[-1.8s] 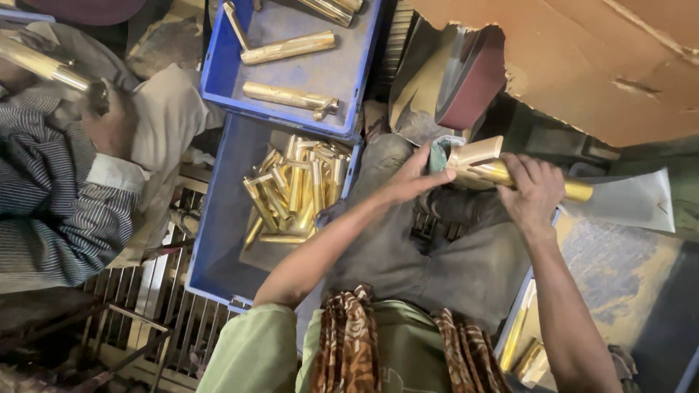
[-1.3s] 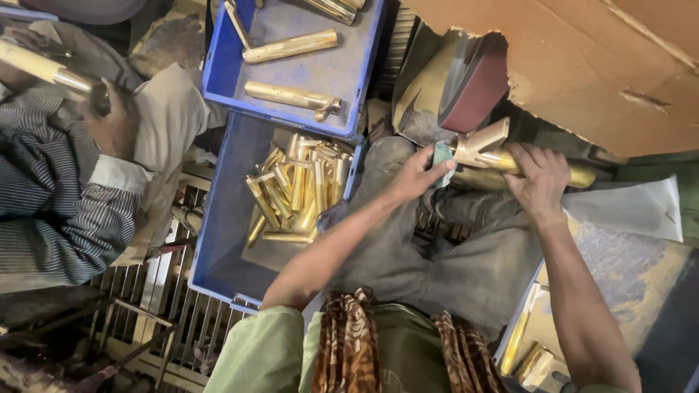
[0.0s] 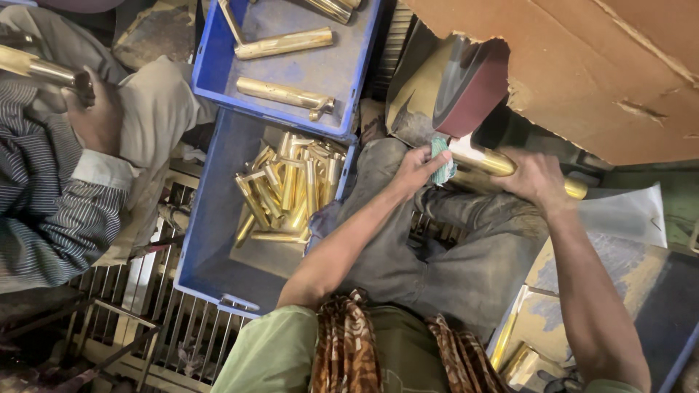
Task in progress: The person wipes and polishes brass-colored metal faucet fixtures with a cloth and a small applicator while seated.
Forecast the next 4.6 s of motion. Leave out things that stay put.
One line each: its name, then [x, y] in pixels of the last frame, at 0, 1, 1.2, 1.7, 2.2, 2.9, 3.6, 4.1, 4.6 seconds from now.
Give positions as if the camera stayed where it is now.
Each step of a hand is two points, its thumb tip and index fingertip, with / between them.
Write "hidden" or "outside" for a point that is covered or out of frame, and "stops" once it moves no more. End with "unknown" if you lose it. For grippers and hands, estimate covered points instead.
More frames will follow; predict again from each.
small teal cloth: [440, 159] [437, 159] [432, 174] [465, 227] [479, 265] [493, 288] [456, 208] [448, 207] [448, 169]
brass faucet body with flat spout: [508, 167] [501, 159] [505, 202] [563, 267] [553, 273] [554, 284] [498, 308] [517, 241] [516, 191]
left hand: [447, 154]/[452, 155] [442, 151]/[448, 156] [438, 170]/[443, 172] [470, 225]/[476, 222] [477, 257]/[490, 256] [504, 296]/[517, 291] [462, 227]/[467, 221] [450, 201]/[463, 199] [448, 159]/[460, 161]
right hand: [493, 178]/[499, 150] [492, 173]/[499, 176] [487, 192]/[484, 204] [517, 275]/[557, 263] [508, 225]/[533, 228] [537, 236]/[565, 234] [504, 299]/[510, 285] [498, 225]/[513, 221] [500, 178]/[505, 174]

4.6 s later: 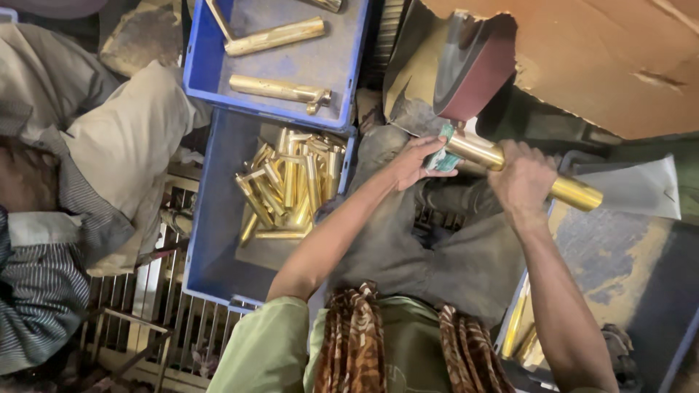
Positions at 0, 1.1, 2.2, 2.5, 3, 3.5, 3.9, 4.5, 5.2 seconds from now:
small teal cloth: [443, 151] [426, 178] [419, 271] [311, 255] [282, 189] [263, 174] [363, 186] [431, 243] [423, 232]
brass faucet body with flat spout: [513, 167] [495, 172] [457, 222] [346, 195] [297, 198] stops
brass faucet body with flat spout: [514, 322] [514, 322] [514, 322] [514, 322] [516, 305] [518, 288] [542, 298] [465, 254] [479, 230]
left hand: [442, 140]/[454, 142] [422, 166]/[437, 172] [428, 281]/[441, 275] [320, 261]/[342, 250] [283, 183]/[287, 190] [265, 167]/[275, 168] [366, 182]/[378, 182] [454, 250]/[459, 244] [426, 225]/[438, 214]
right hand: [496, 155]/[501, 151] [476, 179]/[480, 162] [457, 236]/[458, 200] [494, 219]/[506, 201] [515, 272]/[522, 296] [509, 290]/[520, 295] [515, 295]/[532, 278] [457, 272]/[466, 245] [498, 222]/[484, 216]

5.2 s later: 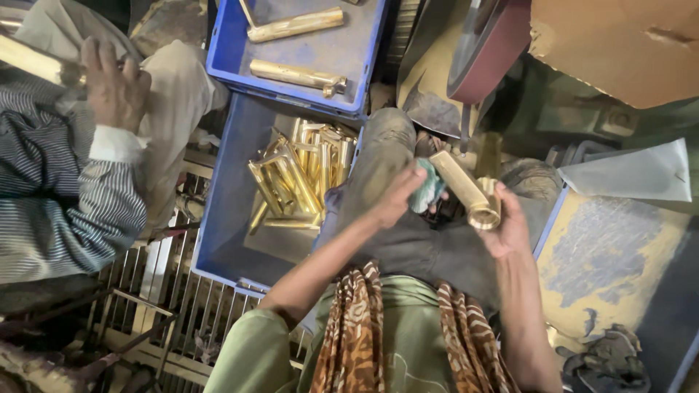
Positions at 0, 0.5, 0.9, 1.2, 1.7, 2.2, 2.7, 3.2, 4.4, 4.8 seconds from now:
small teal cloth: [426, 186] [429, 144] [426, 123] [424, 115] [421, 113] [422, 110] [421, 108] [423, 109] [437, 111] [446, 111]
brass faucet body with flat spout: [482, 193] [493, 141] [486, 99] [482, 86] [475, 81] [470, 83] [468, 81] [468, 80] [481, 82] [491, 84]
left hand: [429, 176]/[442, 170] [434, 144]/[440, 136] [431, 119]/[439, 111] [429, 113]/[436, 105] [428, 108]/[432, 102] [425, 104]/[430, 99] [425, 102]/[430, 97] [427, 101]/[431, 97] [441, 105]/[445, 99] [451, 106]/[456, 102]
right hand: [501, 185]/[488, 181] [505, 137]/[495, 139] [500, 102]/[488, 111] [494, 94]/[479, 102] [485, 104]/[468, 104] [486, 107]/[471, 107] [488, 106]/[472, 106] [485, 106]/[476, 107] [502, 101]/[480, 104] [511, 104]/[499, 111]

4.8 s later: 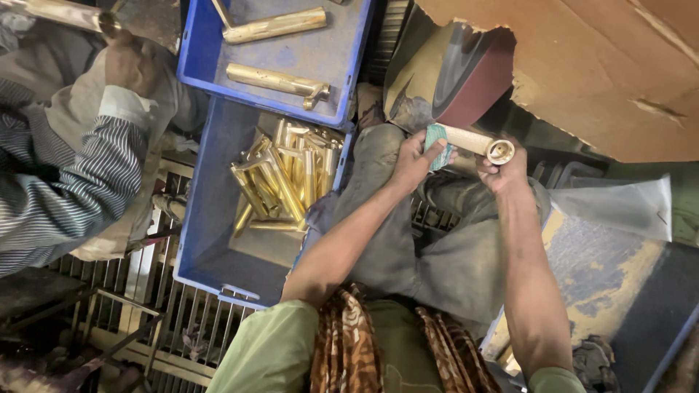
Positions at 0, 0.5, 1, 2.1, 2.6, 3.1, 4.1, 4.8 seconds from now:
small teal cloth: [438, 145] [440, 162] [409, 196] [427, 187] [432, 168] [431, 151] [429, 147] [428, 194]
brass faucet body with flat spout: [485, 146] [489, 177] [497, 260] [471, 241] [468, 226] [468, 211] [466, 206] [457, 235]
left hand: [443, 141]/[448, 135] [445, 163]/[449, 154] [415, 201]/[427, 191] [433, 193]/[438, 176] [439, 175]/[441, 162] [437, 155]/[442, 152] [435, 145]/[440, 149] [436, 195]/[445, 193]
right hand: [504, 133]/[491, 141] [512, 159]/[499, 161] [472, 266]/[471, 239] [445, 238]/[436, 231] [467, 235]/[481, 216] [467, 219]/[476, 203] [472, 216]/[479, 201] [462, 251]/[473, 229]

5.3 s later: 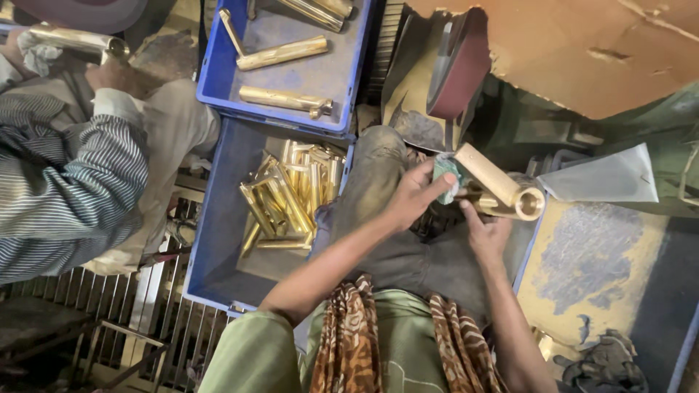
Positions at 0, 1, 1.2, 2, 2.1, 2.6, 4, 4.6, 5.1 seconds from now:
small teal cloth: [446, 178] [435, 142] [436, 140] [438, 136] [438, 134] [432, 130] [442, 130] [424, 162] [411, 137]
brass faucet body with flat spout: [502, 194] [479, 168] [477, 167] [475, 165] [476, 163] [470, 157] [482, 158] [489, 165] [465, 160]
left hand: [450, 177]/[458, 166] [440, 136]/[444, 133] [438, 133]/[443, 131] [439, 126]/[444, 127] [440, 125]/[445, 126] [433, 121]/[438, 122] [443, 121]/[448, 120] [429, 167]/[435, 140] [413, 131]/[416, 117]
right hand: [464, 202]/[475, 190] [458, 184]/[465, 173] [458, 182]/[462, 168] [459, 174]/[462, 166] [460, 172]/[464, 163] [454, 166]/[455, 161] [464, 169]/[473, 159] [461, 175]/[473, 159] [444, 177]/[456, 157]

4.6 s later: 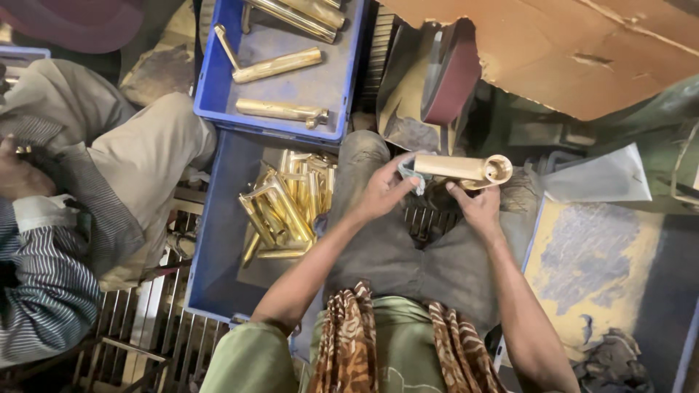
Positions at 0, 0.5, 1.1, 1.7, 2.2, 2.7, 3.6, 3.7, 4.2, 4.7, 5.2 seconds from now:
small teal cloth: [411, 175] [397, 150] [392, 126] [393, 124] [394, 126] [389, 134] [398, 152] [398, 151] [395, 134] [391, 125] [402, 136]
brass faucet body with flat spout: [475, 175] [452, 171] [435, 166] [433, 168] [434, 169] [436, 171] [437, 162] [437, 161] [436, 164] [433, 164] [432, 169]
left hand: [416, 179]/[421, 153] [399, 145]/[402, 131] [396, 112]/[400, 119] [396, 108]/[399, 119] [395, 108]/[398, 120] [389, 119]/[392, 127] [402, 143]/[401, 135] [402, 141]/[400, 134] [396, 118]/[395, 121] [387, 109]/[398, 121] [392, 115]/[407, 125]
right hand: [449, 185]/[460, 168] [432, 187]/[443, 167] [419, 177]/[429, 164] [417, 173]/[427, 162] [420, 173]/[426, 164] [423, 178]/[428, 159] [424, 177]/[430, 152] [424, 176]/[430, 152] [424, 173]/[431, 149] [419, 168]/[434, 149] [412, 166]/[436, 159]

